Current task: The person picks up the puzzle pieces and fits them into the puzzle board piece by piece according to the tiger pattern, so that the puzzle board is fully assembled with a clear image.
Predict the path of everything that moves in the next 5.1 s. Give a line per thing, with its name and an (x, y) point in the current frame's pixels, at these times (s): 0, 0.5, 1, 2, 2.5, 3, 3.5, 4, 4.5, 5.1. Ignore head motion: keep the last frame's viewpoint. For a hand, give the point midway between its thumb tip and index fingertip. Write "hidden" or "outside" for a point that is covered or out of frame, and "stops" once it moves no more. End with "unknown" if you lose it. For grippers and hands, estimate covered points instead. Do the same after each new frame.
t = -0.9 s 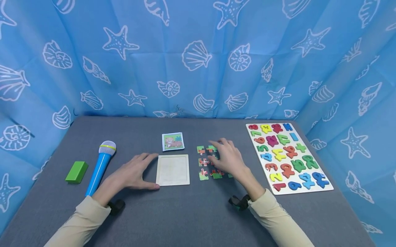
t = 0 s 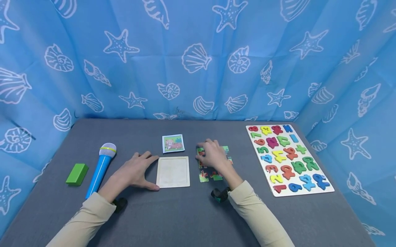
green and orange corner puzzle piece: (201, 151) (201, 151) (198, 150) (178, 157) (169, 163) (165, 163) stops
right hand: (200, 151) (200, 150) (197, 150) (177, 160) (168, 165) (164, 164) (169, 164) (168, 163) (168, 163) (179, 157)

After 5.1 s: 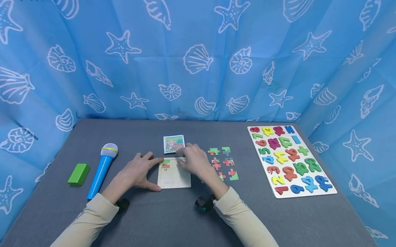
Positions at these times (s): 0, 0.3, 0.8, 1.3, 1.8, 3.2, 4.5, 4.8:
green edge puzzle piece with orange patch: (213, 151) (213, 151) (213, 151) (213, 151) (213, 151) (184, 156) (173, 162) (173, 163)
right hand: (181, 157) (194, 152) (209, 150) (212, 152) (212, 151) (183, 156) (173, 163) (173, 165)

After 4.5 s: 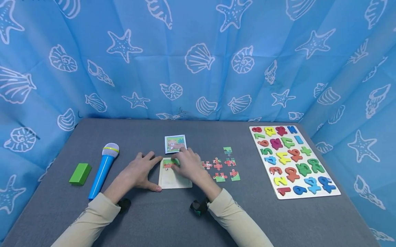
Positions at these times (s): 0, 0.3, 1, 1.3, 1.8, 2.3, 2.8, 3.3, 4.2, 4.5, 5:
green and teal corner puzzle piece: (228, 150) (228, 150) (228, 150) (228, 150) (228, 150) (227, 150) (226, 149) (227, 149) (217, 149) (206, 152) (189, 159)
right hand: (174, 163) (174, 165) (174, 166) (174, 165) (185, 156) (209, 149) (224, 150) (227, 150) (216, 150) (204, 153) (187, 160)

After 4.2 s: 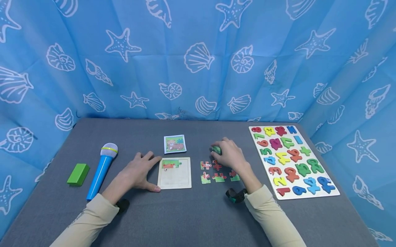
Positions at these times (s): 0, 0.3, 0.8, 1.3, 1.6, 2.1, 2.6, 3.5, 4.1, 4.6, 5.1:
green and teal corner puzzle piece: (216, 150) (205, 152) (189, 159) (183, 162) stops
right hand: (215, 150) (204, 153) (186, 161) (181, 163) (182, 164) (182, 163) (183, 165) (201, 163) (203, 166) (203, 167) (197, 165)

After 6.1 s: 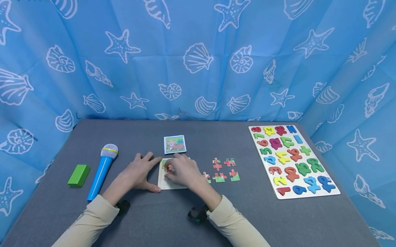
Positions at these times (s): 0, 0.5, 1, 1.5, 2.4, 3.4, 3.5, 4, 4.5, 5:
right hand: (168, 172) (164, 174) (167, 173) (170, 172) (187, 164) (214, 163) (214, 164) (215, 165) (215, 164) (212, 162)

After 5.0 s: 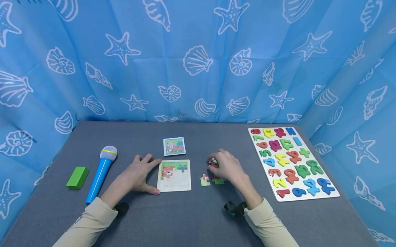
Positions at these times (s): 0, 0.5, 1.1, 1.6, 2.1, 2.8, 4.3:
orange cross-shaped puzzle piece: (213, 163) (205, 162) (191, 164) (182, 167) (173, 171) (174, 173) (174, 176)
right hand: (211, 164) (203, 165) (189, 166) (179, 169) (171, 173) (174, 175) (203, 164)

